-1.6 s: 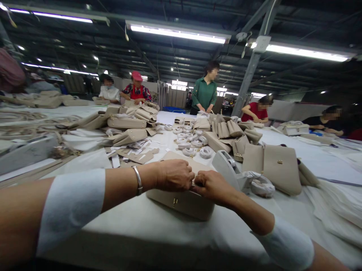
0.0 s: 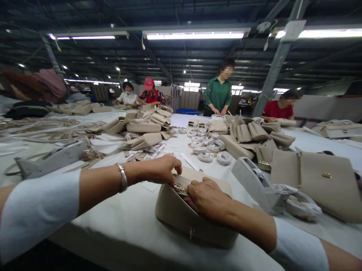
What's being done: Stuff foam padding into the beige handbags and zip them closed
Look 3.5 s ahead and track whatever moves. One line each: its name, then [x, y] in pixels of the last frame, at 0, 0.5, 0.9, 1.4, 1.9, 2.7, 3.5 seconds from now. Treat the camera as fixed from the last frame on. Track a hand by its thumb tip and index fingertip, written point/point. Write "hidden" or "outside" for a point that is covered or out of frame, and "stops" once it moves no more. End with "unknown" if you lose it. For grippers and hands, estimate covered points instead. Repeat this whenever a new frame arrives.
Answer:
left hand: [175, 185]/[180, 177] [177, 188]/[181, 183] [181, 192]/[185, 187] [179, 189]/[180, 186] [188, 186]/[182, 187] [187, 179]/[186, 181] [175, 167]/[174, 170]
right hand: [186, 197]/[192, 198] [187, 196]/[194, 196] [185, 197]/[192, 197] [187, 194]/[193, 197] [191, 192]/[194, 193] [187, 191]/[194, 196] [201, 195]/[200, 198]

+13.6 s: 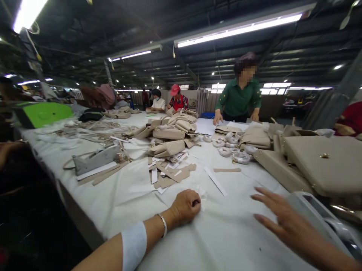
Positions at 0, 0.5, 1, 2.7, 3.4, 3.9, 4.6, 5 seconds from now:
beige handbag with gold clasp: [169, 148] [169, 148] [174, 141] [236, 217] [223, 249] [227, 238] outside [224, 268]
left hand: [196, 206]/[200, 206] [173, 157]/[172, 142] [171, 144]/[166, 140] [200, 240]/[201, 236] [198, 212]/[191, 195] [209, 206]/[197, 160] outside outside
right hand: [260, 215]/[253, 198] [202, 216]/[203, 201] [202, 214]/[202, 198] [256, 204]/[236, 202] outside/[262, 235] outside/[261, 241] [285, 270]/[261, 239] outside/[259, 214]

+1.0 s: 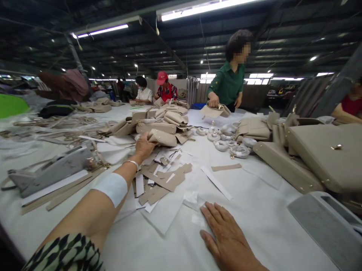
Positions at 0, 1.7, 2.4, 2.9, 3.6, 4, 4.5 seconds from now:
beige handbag with gold clasp: [162, 138] [267, 262] outside outside outside outside outside
right hand: [203, 231]/[201, 208] [276, 219]/[246, 213] outside outside outside outside/[291, 243] outside/[290, 251]

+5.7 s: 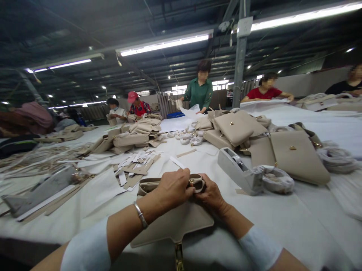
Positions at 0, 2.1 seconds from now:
beige handbag with gold clasp: [171, 203] [187, 185]

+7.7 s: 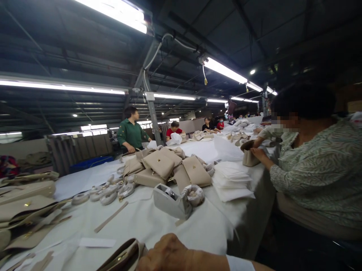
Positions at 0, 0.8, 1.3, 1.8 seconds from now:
white foam padding: hidden outside [138, 244] [152, 210]
right hand: [145, 268]/[147, 268] outside/[149, 257] [148, 233]/[149, 238] [157, 217]/[160, 210]

